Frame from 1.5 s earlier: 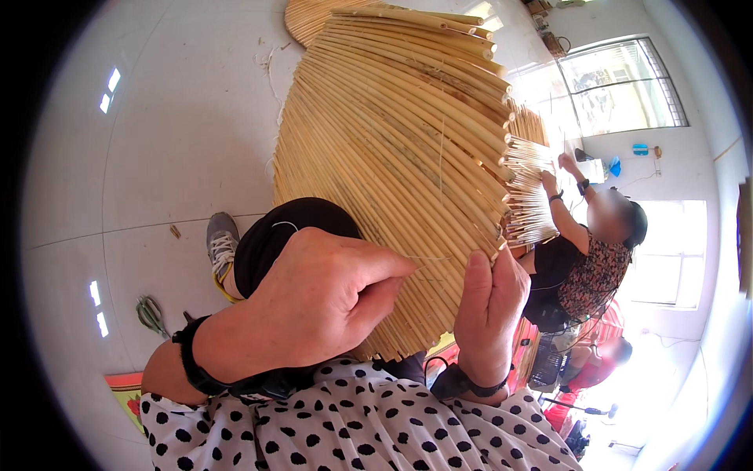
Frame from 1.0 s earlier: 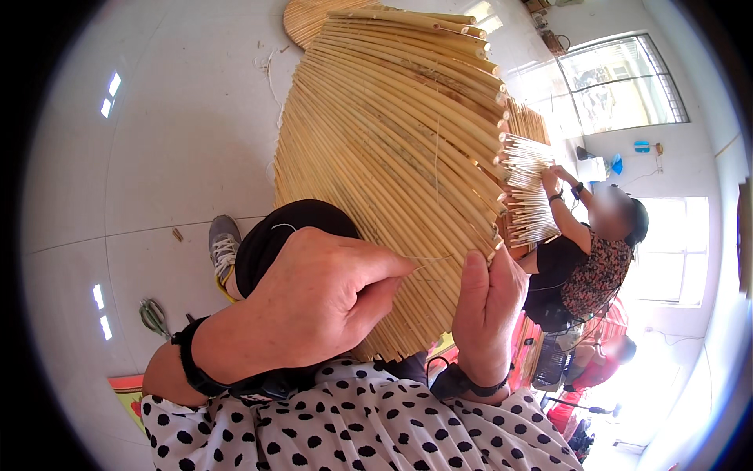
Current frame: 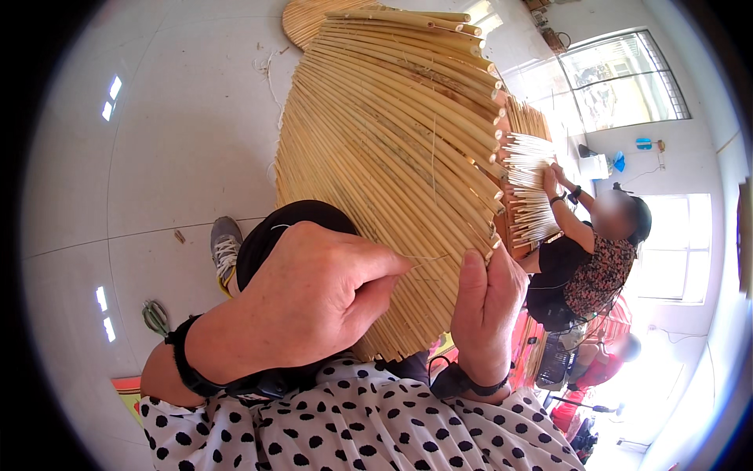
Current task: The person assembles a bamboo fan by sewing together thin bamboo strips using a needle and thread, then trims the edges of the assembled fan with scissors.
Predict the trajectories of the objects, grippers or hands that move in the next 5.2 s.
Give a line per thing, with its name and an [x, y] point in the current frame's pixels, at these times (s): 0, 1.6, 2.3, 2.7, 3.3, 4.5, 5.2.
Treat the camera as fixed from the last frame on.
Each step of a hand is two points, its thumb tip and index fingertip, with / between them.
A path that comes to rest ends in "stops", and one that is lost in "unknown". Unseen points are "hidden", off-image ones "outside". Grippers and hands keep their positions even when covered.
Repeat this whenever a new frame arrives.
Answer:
round bamboo strip fan panel: [392, 167] [422, 158] [423, 169] [416, 165] [423, 168] [408, 156] [413, 164]
needle with white thread: [416, 265] [376, 255] [339, 232] [329, 236] hidden hidden hidden
left hand: [380, 282]/[400, 270] [346, 257]/[368, 252] [303, 264]/[296, 259] [294, 267]/[285, 263] [310, 279]/[316, 271] [327, 288]/[334, 281] [357, 269]/[364, 252]
right hand: [464, 252]/[467, 238] [397, 338]/[424, 240] [431, 372]/[427, 273] [424, 373]/[428, 277] [429, 355]/[432, 255] [422, 354]/[428, 255] [432, 362]/[432, 254]

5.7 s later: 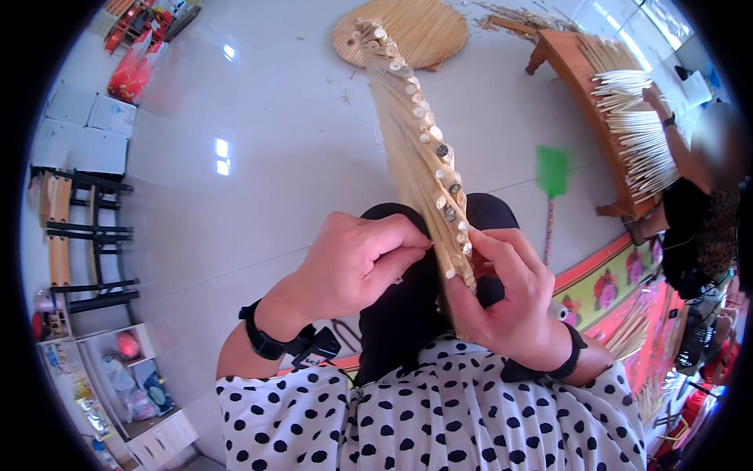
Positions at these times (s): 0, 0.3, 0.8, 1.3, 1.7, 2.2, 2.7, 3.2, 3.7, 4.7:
round bamboo strip fan panel: [420, 165] [410, 166] [412, 164] [425, 163] [424, 163] [424, 162] [422, 161] [418, 152] [420, 148] [416, 146]
needle with white thread: hidden hidden hidden [413, 254] [438, 252] [441, 248] [441, 242] [417, 246] hidden hidden
left hand: [420, 256]/[423, 246] [410, 259]/[412, 256] [429, 257]/[432, 250] [389, 271]/[388, 272] [419, 268]/[416, 265] [421, 266]/[418, 263] [418, 251]/[422, 248] [387, 260]/[402, 248] [375, 271]/[378, 260] [381, 269]/[375, 266]
right hand: [451, 278]/[472, 225] [458, 275]/[470, 232] [469, 262]/[485, 242] [491, 256]/[503, 235] [495, 257]/[504, 237] [492, 256]/[503, 235] [483, 258]/[493, 231] [438, 278]/[469, 230] [439, 314]/[463, 233] [447, 302]/[465, 232]

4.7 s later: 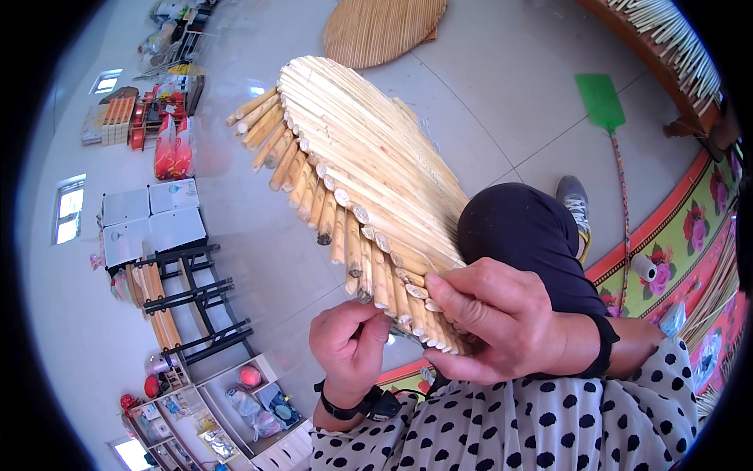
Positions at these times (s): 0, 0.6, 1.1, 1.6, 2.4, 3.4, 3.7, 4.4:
round bamboo strip fan panel: [359, 198] [360, 198] [362, 198] [363, 197] [370, 197] [367, 194] [362, 204] [346, 232]
left hand: [387, 311]/[379, 310] [381, 312]/[372, 311] [381, 308]/[373, 305] [381, 309]/[374, 305] [371, 310]/[361, 314] [390, 305]/[378, 304] [402, 291]/[400, 280] [423, 285]/[427, 270]
right hand: [438, 347]/[435, 278] [437, 340]/[436, 278] [436, 339]/[437, 277] [436, 338]/[442, 272] [458, 316]/[454, 283] [450, 341]/[439, 272] [437, 341]/[447, 266] [450, 289]/[461, 275]

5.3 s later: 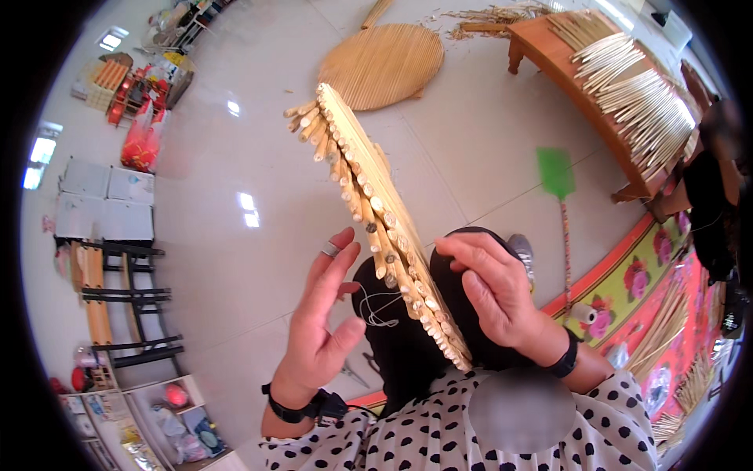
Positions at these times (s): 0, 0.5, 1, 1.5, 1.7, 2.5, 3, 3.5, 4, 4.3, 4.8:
round bamboo strip fan panel: [379, 212] [371, 208] [376, 217] [374, 229] [373, 226] [377, 220] [377, 219] [378, 221] [384, 221] [387, 239] [395, 230]
needle with white thread: [379, 306] [379, 306] [379, 306] [368, 314] [370, 314] [379, 311] [408, 281] [437, 251] [371, 300] [371, 300] hidden
left hand: [363, 316]/[350, 249] [388, 374]/[338, 271] [412, 368]/[338, 262] [363, 318]/[366, 306] [363, 318]/[366, 310] [373, 309]/[374, 305] [387, 297]/[377, 285] [388, 291]/[380, 291] [331, 230]/[369, 175] [341, 212]/[366, 193] [316, 203]/[305, 188]
right hand: [465, 274]/[444, 247] [428, 283]/[387, 244] [424, 281]/[391, 236] [441, 335]/[428, 267] [438, 344]/[427, 270] [436, 345]/[424, 278] [434, 348]/[427, 275] [430, 348]/[426, 272] [423, 341]/[423, 267] [430, 316]/[418, 252] [457, 217]/[394, 184]

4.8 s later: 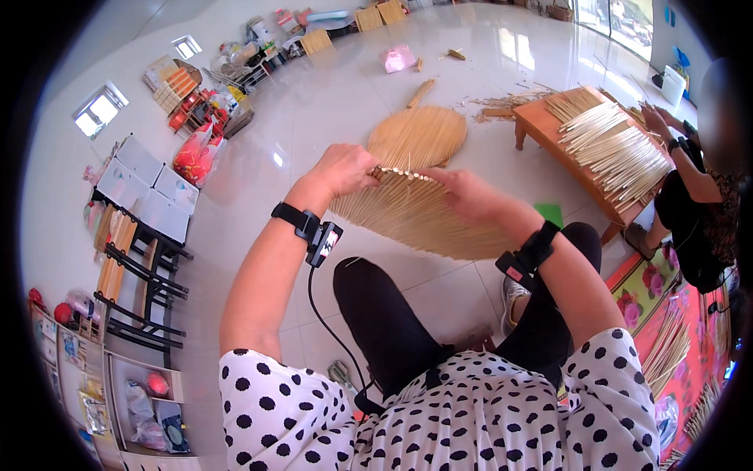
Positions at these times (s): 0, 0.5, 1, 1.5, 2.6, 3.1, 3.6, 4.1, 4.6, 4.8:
round bamboo strip fan panel: [418, 212] [442, 172] [477, 170] [479, 210] [460, 210] [462, 212] [459, 205] [462, 200] [457, 199] [456, 198]
dark metal pliers: [375, 373] [375, 373] [375, 373] [375, 373] [375, 373] [381, 382] [347, 302] [468, 270] [467, 256] [468, 253]
left hand: [374, 184]/[370, 175] [415, 180]/[402, 180] [470, 231]/[458, 213] [511, 324]/[496, 268] [340, 314]/[339, 305] [395, 390]/[385, 387] [351, 317]/[356, 312] [469, 296]/[469, 293] [473, 283]/[475, 271] [476, 282]/[477, 270]
right hand: [454, 196]/[421, 174] [465, 182]/[459, 162] [463, 199]/[473, 184] [504, 260]/[519, 248] [510, 226]/[524, 217] [503, 238]/[516, 229] [491, 250]/[510, 246] [495, 237]/[512, 235] [490, 239]/[506, 237] [490, 239]/[505, 238]

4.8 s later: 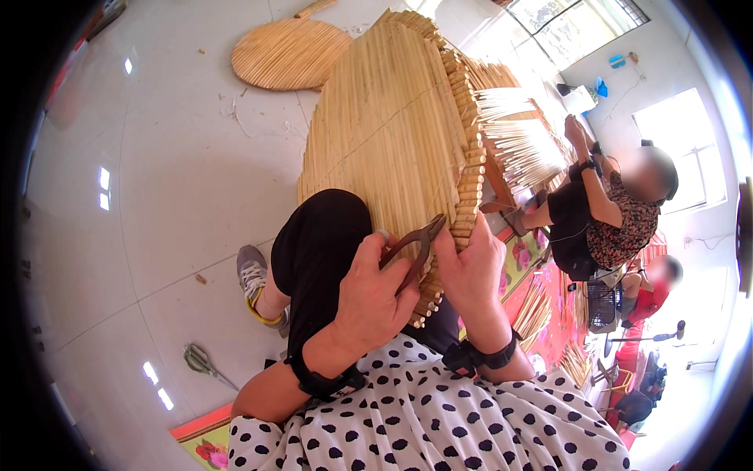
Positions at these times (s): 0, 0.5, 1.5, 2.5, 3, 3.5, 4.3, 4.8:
round bamboo strip fan panel: [392, 153] [388, 152] [383, 163] [388, 159] [392, 154] [391, 153] [384, 145] [385, 139]
needle with white thread: hidden hidden hidden [403, 228] [150, 300] [319, 260] [420, 211] [434, 207]
dark metal pliers: [415, 246] [416, 247] [229, 361] stops
left hand: [411, 279]/[412, 263] [414, 282]/[409, 273] [239, 370]/[234, 372] [372, 244]/[370, 251] [80, 334]/[81, 342] [313, 320]/[291, 317] [412, 207]/[408, 221] [420, 213]/[414, 225]
right hand: [439, 226]/[454, 226] [439, 227]/[452, 229] [442, 216]/[460, 220] [435, 228]/[455, 228] [444, 212]/[458, 214] [441, 214]/[451, 208] [441, 212]/[452, 216] [444, 212]/[454, 216]

